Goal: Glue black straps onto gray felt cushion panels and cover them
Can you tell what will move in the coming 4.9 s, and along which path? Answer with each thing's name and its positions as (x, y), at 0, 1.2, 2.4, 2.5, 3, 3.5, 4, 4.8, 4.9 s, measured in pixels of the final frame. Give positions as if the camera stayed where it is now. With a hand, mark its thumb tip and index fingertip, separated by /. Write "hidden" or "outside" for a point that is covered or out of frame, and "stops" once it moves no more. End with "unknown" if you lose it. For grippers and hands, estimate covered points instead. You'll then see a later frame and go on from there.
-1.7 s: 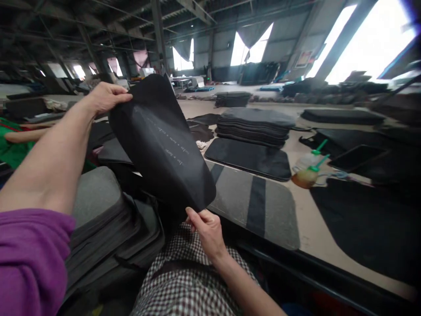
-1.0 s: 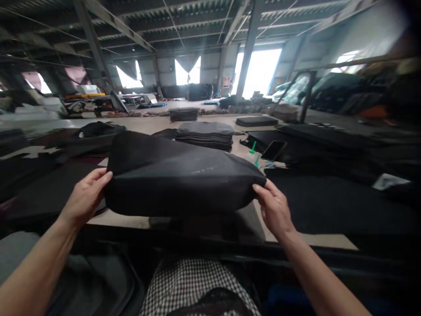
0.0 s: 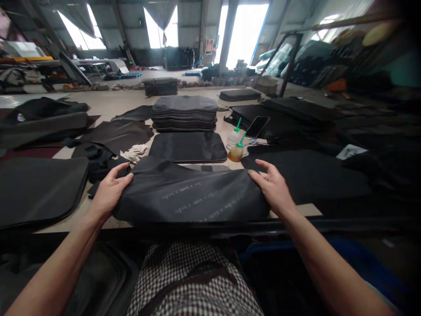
black fabric sheet with printed lettering: (192, 193) (192, 193) (186, 194) stops
left hand: (135, 175)/(130, 165) (149, 193)/(144, 179) (146, 193)/(139, 181) stops
right hand: (249, 170)/(254, 161) (238, 193)/(241, 182) (238, 197)/(240, 185) stops

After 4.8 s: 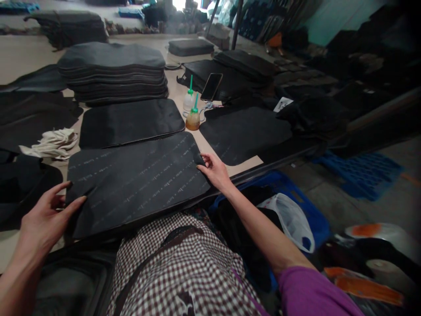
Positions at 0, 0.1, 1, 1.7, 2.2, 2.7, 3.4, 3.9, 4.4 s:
black fabric sheet with printed lettering: (140, 183) (139, 183) (140, 181) (140, 180) (134, 180) (134, 184) (125, 192) (128, 191) (127, 186)
left hand: (84, 196)/(69, 184) (85, 196)/(69, 185) (84, 197)/(69, 186) (84, 199)/(70, 187) (82, 200)/(69, 186) (81, 201)/(71, 187) (79, 202)/(68, 188) stops
right hand: (198, 165)/(200, 156) (198, 166)/(200, 156) (196, 167)/(200, 156) stops

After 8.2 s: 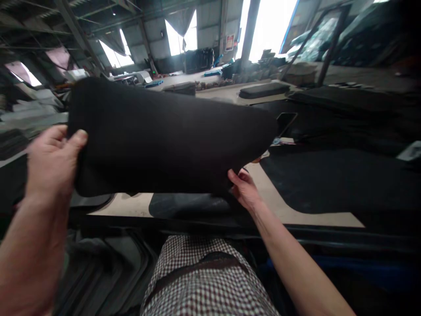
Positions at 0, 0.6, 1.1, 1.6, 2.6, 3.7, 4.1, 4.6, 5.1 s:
plain black rounded panel: (168, 140) (204, 195) (201, 193) (200, 197) stops
amber glue bottle with green nozzle: (252, 154) (252, 154) (252, 154) (252, 154) (209, 157) (174, 179) (168, 187) (159, 190) (170, 168)
right hand: (226, 171)/(224, 163) (248, 196)/(259, 187) (249, 199)/(254, 193) (252, 161)/(268, 154) (205, 164)/(207, 150) (172, 182)/(178, 172) (166, 194)/(171, 178) (158, 196)/(159, 183) (166, 171)/(170, 161)

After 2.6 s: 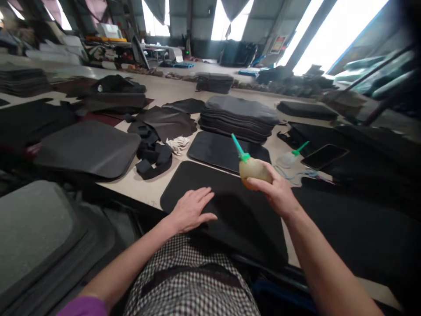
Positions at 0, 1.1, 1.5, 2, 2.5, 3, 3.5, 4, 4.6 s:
amber glue bottle with green nozzle: (254, 173) (200, 182) (191, 188) (182, 188) (195, 165) (232, 168) (308, 202) (343, 250) (332, 305)
left hand: (216, 218)/(214, 195) (208, 221)/(207, 200) (208, 220)/(206, 200) (208, 220)/(205, 196) (208, 217)/(207, 198) (208, 217)/(209, 200) (207, 218)/(211, 201) (206, 217)/(211, 202) (205, 215)/(210, 201)
right hand: (248, 179)/(250, 163) (200, 186)/(206, 174) (189, 195)/(196, 178) (179, 194)/(183, 180) (191, 168)/(198, 159) (226, 170)/(235, 162) (296, 199)/(312, 195) (329, 245)/(344, 238) (323, 303)/(334, 289)

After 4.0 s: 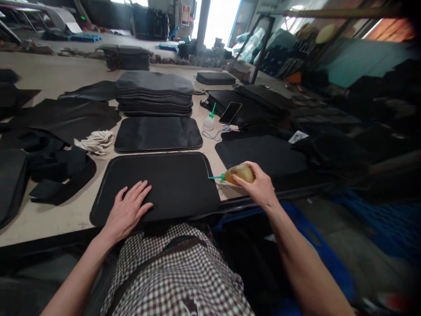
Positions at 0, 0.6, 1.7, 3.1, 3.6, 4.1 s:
amber glue bottle with green nozzle: (239, 175) (240, 213) (120, 203) hidden (208, 145) (208, 145)
left hand: (150, 204)/(152, 188) (148, 203)/(151, 187) (109, 177)/(129, 170) (32, 181)/(42, 176) (29, 195)/(30, 187) outside
right hand: (233, 176)/(241, 166) (236, 215)/(241, 202) (111, 210)/(120, 192) unknown

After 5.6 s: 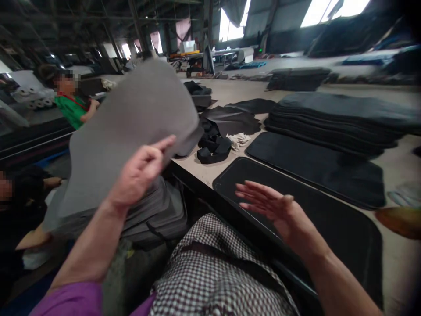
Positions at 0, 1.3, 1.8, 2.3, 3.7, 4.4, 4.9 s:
plain gray felt panel: hidden (239, 242) (259, 214) (290, 191) (298, 203) stops
right hand: (281, 193)/(248, 185) (279, 241)/(266, 232) (338, 260)/(315, 250) (403, 255)/(396, 248) (374, 264)/(384, 260) (368, 262)/(376, 258) (368, 263)/(372, 259)

